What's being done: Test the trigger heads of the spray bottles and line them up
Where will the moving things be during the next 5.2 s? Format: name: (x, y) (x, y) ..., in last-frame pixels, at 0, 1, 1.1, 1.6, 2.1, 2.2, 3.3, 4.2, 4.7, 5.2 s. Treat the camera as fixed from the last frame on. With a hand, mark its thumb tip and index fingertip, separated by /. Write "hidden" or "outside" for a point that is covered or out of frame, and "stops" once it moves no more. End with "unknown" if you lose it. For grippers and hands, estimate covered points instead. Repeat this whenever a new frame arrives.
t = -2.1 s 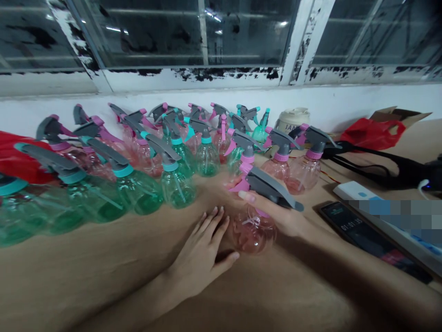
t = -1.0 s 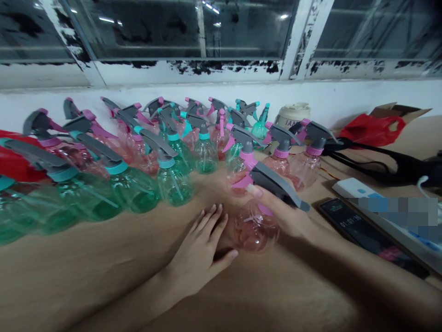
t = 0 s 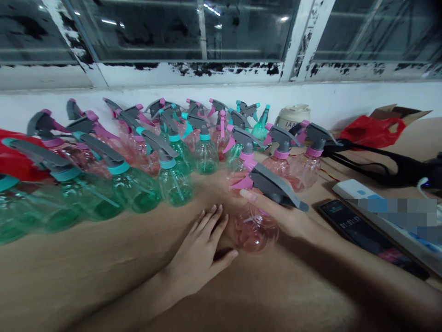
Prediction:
right hand: (241, 197)/(238, 187) (243, 193)/(245, 195) (243, 193)/(246, 195) (242, 193)/(242, 195) unknown

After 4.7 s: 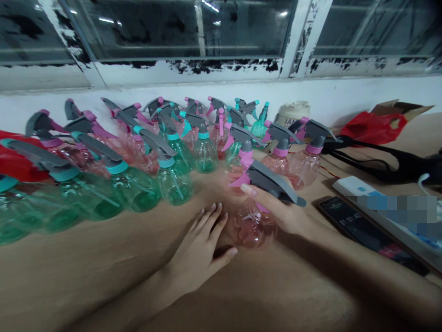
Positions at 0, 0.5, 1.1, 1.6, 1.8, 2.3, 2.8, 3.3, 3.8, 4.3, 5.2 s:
pink spray bottle with grey trigger head: (257, 210) (257, 210) (257, 211) (257, 211) (257, 211) (256, 213) (258, 214) (247, 209) (211, 181) (206, 171) (209, 167)
right hand: (241, 192)/(243, 189) (241, 194)/(241, 192) (244, 189)/(241, 189) (239, 194)/(239, 188) (238, 194)/(236, 183) (240, 198)/(246, 199) (258, 235)/(258, 199) (244, 228)/(254, 198) (204, 193)/(222, 169) (198, 183)/(216, 160) (237, 170)/(252, 161)

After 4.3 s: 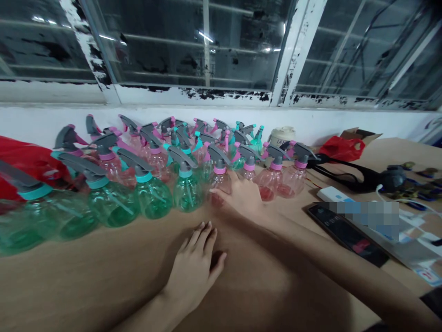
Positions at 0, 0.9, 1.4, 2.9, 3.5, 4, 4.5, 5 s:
pink spray bottle with grey trigger head: (249, 171) (250, 179) (270, 232) (277, 206) stops
left hand: (222, 251)/(216, 231) (227, 249)/(230, 232) (269, 261)/(250, 218) (253, 262)/(242, 226) stops
right hand: (212, 190)/(226, 171) (246, 179)/(255, 172) (274, 242)/(279, 223) (267, 185)/(260, 191) (263, 185)/(253, 185) (261, 187)/(259, 191) (262, 189)/(262, 194) (262, 188)/(262, 193)

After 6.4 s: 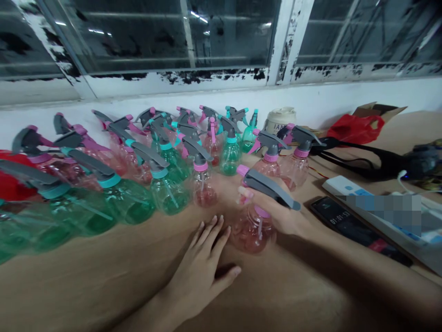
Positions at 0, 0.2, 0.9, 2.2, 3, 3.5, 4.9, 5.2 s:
right hand: (241, 192)/(243, 201) (240, 193)/(237, 194) (242, 193)/(238, 193) (243, 194)/(241, 195) (242, 196)/(237, 195) stops

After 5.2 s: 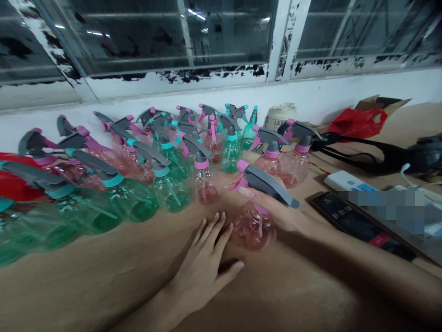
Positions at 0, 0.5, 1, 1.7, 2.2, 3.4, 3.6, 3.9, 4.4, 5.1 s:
pink spray bottle with grey trigger head: (258, 212) (258, 213) (258, 212) (258, 213) (250, 188) (236, 166) stops
pink spray bottle with grey trigger head: (270, 161) (270, 161) (270, 161) (270, 161) (270, 161) (270, 161) (269, 160) (280, 170) (299, 241) (302, 229)
left hand: (240, 264)/(233, 227) (240, 263)/(233, 227) (242, 263)/(233, 227) (241, 261)/(232, 227) (241, 262)/(232, 227) (237, 259)/(234, 226) (237, 259)/(234, 225) (236, 248)/(235, 221) (296, 269)/(277, 217) (265, 274)/(254, 218)
right hand: (240, 194)/(237, 191) (241, 189)/(237, 192) (239, 210)/(236, 192) (256, 243)/(263, 203) (247, 207)/(256, 177) (282, 161)/(286, 153) (264, 161)/(274, 150) (273, 172)/(281, 163) (289, 248)/(296, 218) (283, 197)/(264, 199)

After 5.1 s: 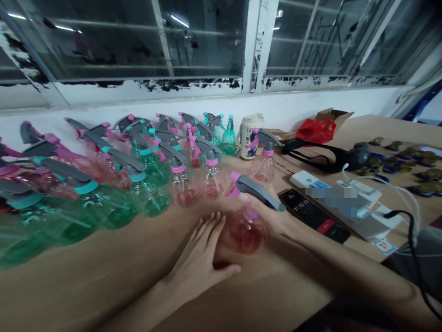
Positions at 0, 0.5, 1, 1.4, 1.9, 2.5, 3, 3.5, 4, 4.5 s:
pink spray bottle with grey trigger head: (249, 219) (235, 203) (228, 203) (224, 200) (220, 199) (225, 201) stops
left hand: (237, 266)/(227, 217) (225, 266)/(219, 224) (221, 265)/(213, 222) (223, 263)/(215, 224) (225, 263)/(215, 224) (224, 264)/(214, 226) (224, 260)/(216, 225) stops
right hand: (240, 195)/(230, 199) (229, 183)/(221, 184) (222, 184)/(220, 188) (217, 182)/(212, 183) (214, 182)/(209, 182) (215, 182)/(218, 192) (213, 182)/(211, 182) (212, 185)/(207, 179) (213, 185)/(211, 190) (213, 186)/(216, 187)

